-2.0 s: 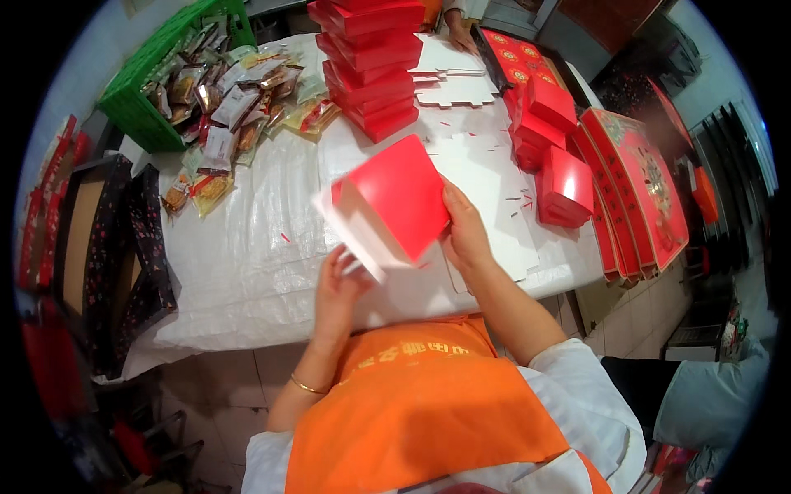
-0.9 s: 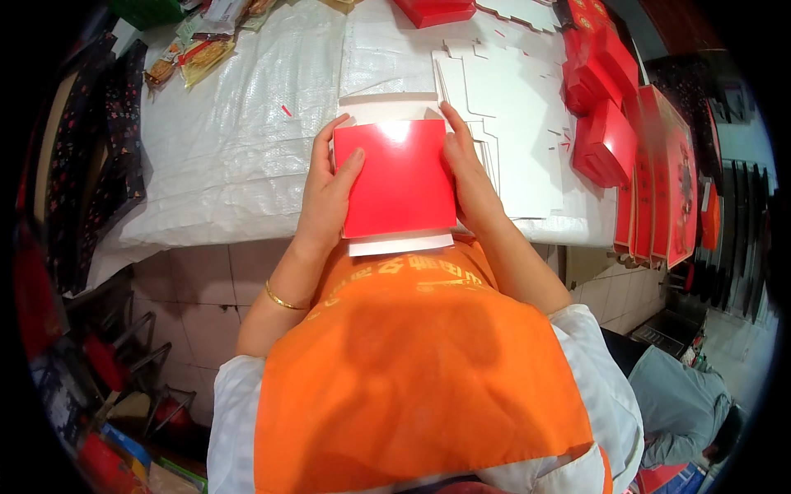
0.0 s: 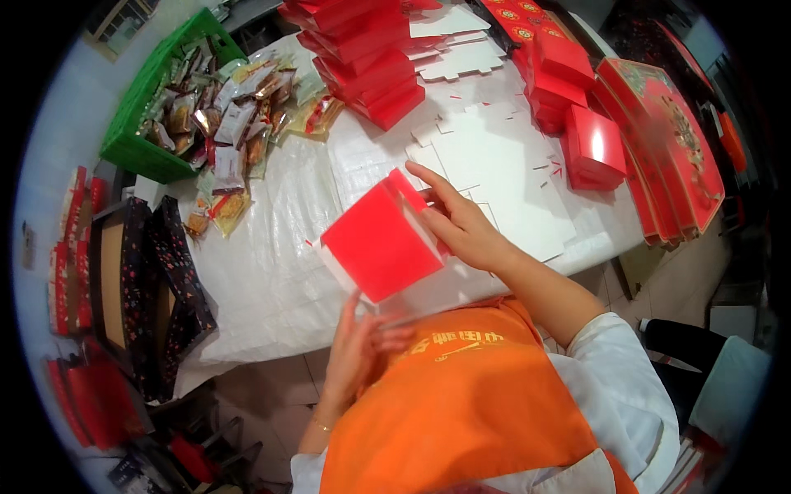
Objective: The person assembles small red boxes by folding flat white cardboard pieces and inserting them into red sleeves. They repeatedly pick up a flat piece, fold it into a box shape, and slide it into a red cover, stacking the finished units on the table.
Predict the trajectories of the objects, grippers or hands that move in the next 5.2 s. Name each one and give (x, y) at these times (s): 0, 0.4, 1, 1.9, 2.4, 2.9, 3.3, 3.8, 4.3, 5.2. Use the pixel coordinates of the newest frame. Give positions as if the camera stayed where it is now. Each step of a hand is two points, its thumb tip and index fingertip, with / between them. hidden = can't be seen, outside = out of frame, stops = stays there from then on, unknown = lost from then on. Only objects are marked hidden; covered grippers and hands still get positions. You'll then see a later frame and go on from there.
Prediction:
small red cardboard box: (381, 240) (389, 252) (412, 290) (415, 307) (423, 312) (421, 312) (420, 299) (394, 243) (283, 262) (291, 282)
yellow snack packet: (229, 210) (229, 210) (229, 210) (229, 210) (229, 210) (229, 210) (229, 210) (229, 210) (229, 210) (321, 222)
left hand: (369, 310)/(371, 290) (396, 304)/(407, 297) (361, 267)/(363, 241) (368, 292)/(386, 274) (382, 286)/(395, 274) (390, 296)/(395, 281) (383, 277)/(387, 269) (307, 224)/(316, 204) (282, 286)/(273, 276) (285, 300)/(266, 289)
right hand: (424, 212)/(412, 166) (410, 234)/(397, 204) (432, 259)/(403, 243) (443, 254)/(417, 256) (442, 255)/(420, 261) (445, 281)/(428, 266) (433, 260)/(426, 246) (412, 194)/(399, 191) (327, 264)/(319, 238) (315, 226)/(297, 207)

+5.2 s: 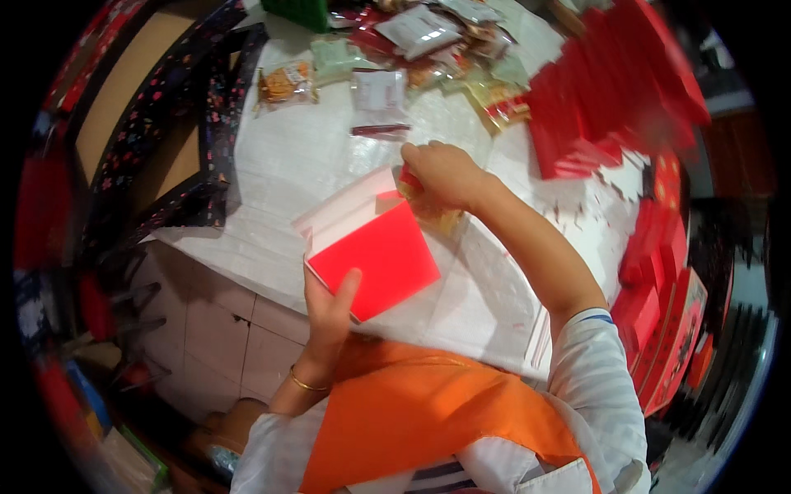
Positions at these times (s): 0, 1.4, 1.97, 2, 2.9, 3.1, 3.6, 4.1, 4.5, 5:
small red cardboard box: (371, 253) (511, 403) (533, 428) (534, 429) (547, 431) (546, 433) (546, 429) (538, 388) (630, 331) (660, 331)
yellow snack packet: (431, 206) (501, 364) (508, 398) (509, 399) hidden hidden hidden hidden hidden hidden
left hand: (354, 271)/(328, 235) (460, 390)/(473, 339) (476, 398)/(466, 382) (478, 399)/(465, 382) (486, 396)/(505, 380) (486, 396)/(509, 385) (479, 409)/(509, 396) (506, 339)/(512, 322) (595, 324)/(604, 284) (624, 317)/(621, 275)
right hand: (417, 201)/(413, 166) (569, 396)/(586, 375) (555, 406)/(534, 387) (555, 407)/(535, 389) (552, 400)/(548, 378) (546, 396)/(547, 386) (548, 413)/(531, 395) (530, 353)/(552, 325) (629, 332)/(644, 318) (646, 336)/(652, 328)

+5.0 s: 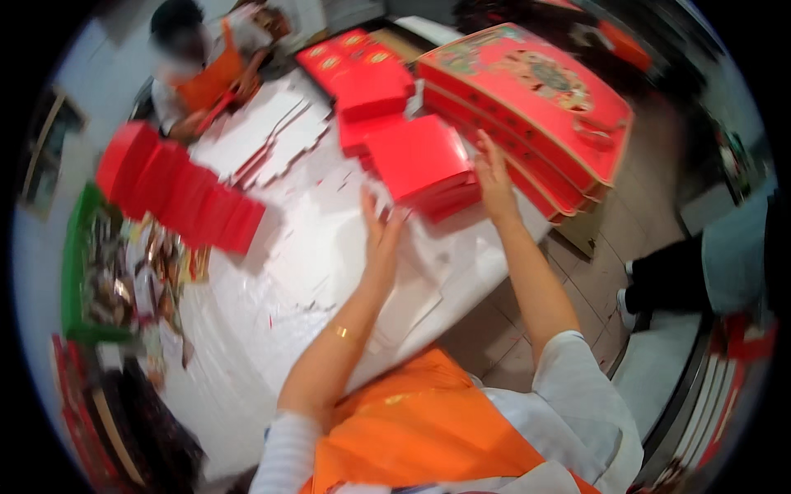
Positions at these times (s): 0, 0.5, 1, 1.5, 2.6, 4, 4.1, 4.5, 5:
bunch of flat white cardboard box blanks: (352, 266) (352, 266) (352, 266) (343, 262) (334, 268) (323, 234) (306, 235) (268, 249) (252, 356)
left hand: (393, 209)/(363, 188) (354, 269)/(330, 241) (335, 334)/(336, 320) (344, 314)/(344, 305) (336, 316)/(337, 303) (342, 322)/(331, 299) (329, 314)/(314, 289) (296, 327)/(273, 299) (302, 394)/(297, 381)
right hand: (477, 155)/(483, 135) (458, 242)/(458, 227) (424, 264)/(415, 255) (409, 259)/(407, 250) (409, 266)/(409, 257) (391, 278)/(385, 258) (382, 290)/(375, 266) (349, 316)/(338, 286) (286, 364)/(295, 349)

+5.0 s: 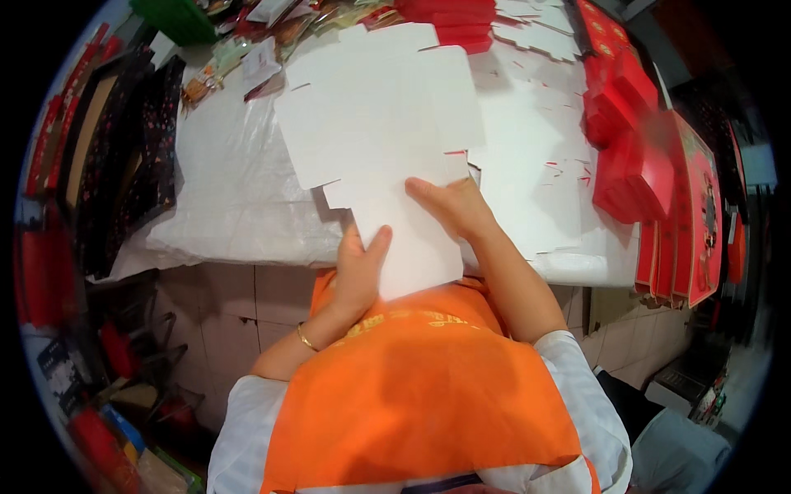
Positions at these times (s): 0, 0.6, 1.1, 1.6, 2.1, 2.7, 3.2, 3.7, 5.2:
bunch of flat white cardboard box blanks: (386, 142) (372, 167) (375, 168) (502, 127) (517, 166) (507, 163) (510, 156) (507, 156) (370, 171)
left hand: (384, 224)/(385, 207) (368, 209)/(374, 199) (365, 210)/(368, 197) (455, 173)/(452, 175) (472, 181)/(470, 193) (464, 175)/(477, 181) (465, 174)/(483, 177) (465, 173)/(483, 176) (344, 236)/(347, 208)
right hand: (405, 183)/(410, 177) (426, 219)/(436, 172) (448, 231)/(437, 198) (531, 186)/(535, 186) (536, 208)/(530, 219) (541, 195)/(519, 195) (542, 187)/(531, 202) (531, 191)/(528, 206) (422, 218)/(399, 203)

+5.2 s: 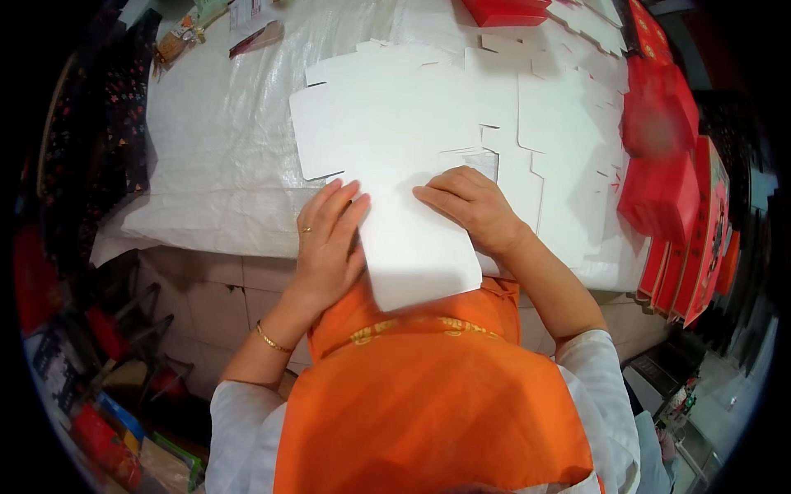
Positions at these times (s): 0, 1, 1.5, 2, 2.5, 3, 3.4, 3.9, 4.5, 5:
bunch of flat white cardboard box blanks: (393, 154) (406, 122) (407, 63) (422, 16) (391, 140) (386, 131) (384, 135) (385, 123) (380, 110) (382, 121)
left hand: (355, 229)/(362, 199) (305, 196)/(285, 158) (350, 111)/(338, 85) (352, 119)/(345, 89) (356, 210)/(370, 183) (368, 198)/(379, 180) (371, 205)/(379, 188) (375, 189)/(353, 150) (373, 163)/(337, 139) (355, 181)/(368, 169)
right hand: (447, 211)/(424, 193) (436, 199)/(432, 176) (438, 127)/(447, 84) (420, 145)/(422, 107) (409, 173)/(412, 168) (451, 195)/(435, 176) (440, 195)/(424, 179) (430, 176)/(428, 157) (418, 161)/(431, 144) (445, 195)/(439, 184)

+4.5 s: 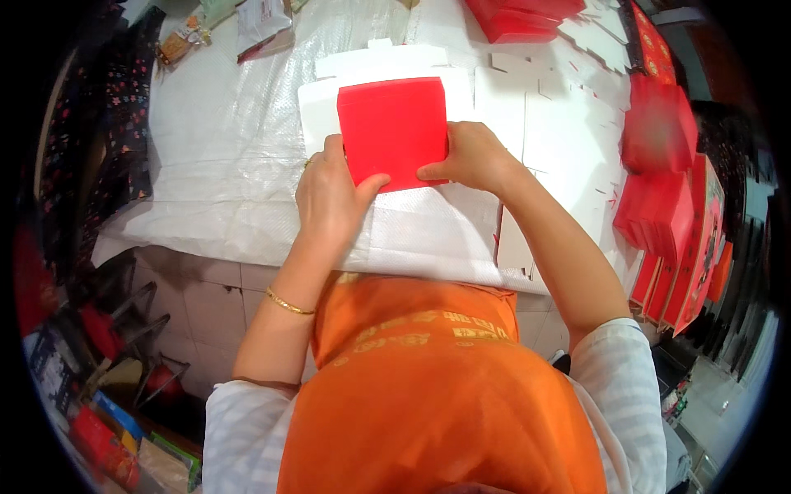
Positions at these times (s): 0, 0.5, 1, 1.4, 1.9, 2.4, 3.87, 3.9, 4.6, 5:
bunch of flat white cardboard box blanks: (388, 123) (394, 140) (396, 140) (400, 143) (401, 138) (388, 130) (388, 124) (389, 126) (388, 142) (392, 149)
left hand: (380, 177)/(345, 152) (363, 195)/(377, 185) (396, 280)/(406, 271) (396, 275)/(404, 267) (403, 259)/(395, 253) (411, 256)/(394, 250) (404, 257)/(384, 256) (406, 258)/(386, 257) (359, 202)/(370, 176) (361, 199)/(369, 182)
right hand: (424, 176)/(437, 159) (452, 215)/(448, 206) (440, 271)/(431, 258) (440, 274)/(438, 267) (435, 258)/(440, 254) (416, 251)/(428, 237) (414, 252)/(408, 226) (413, 250)/(405, 219) (443, 263)/(416, 236) (472, 196)/(443, 166)

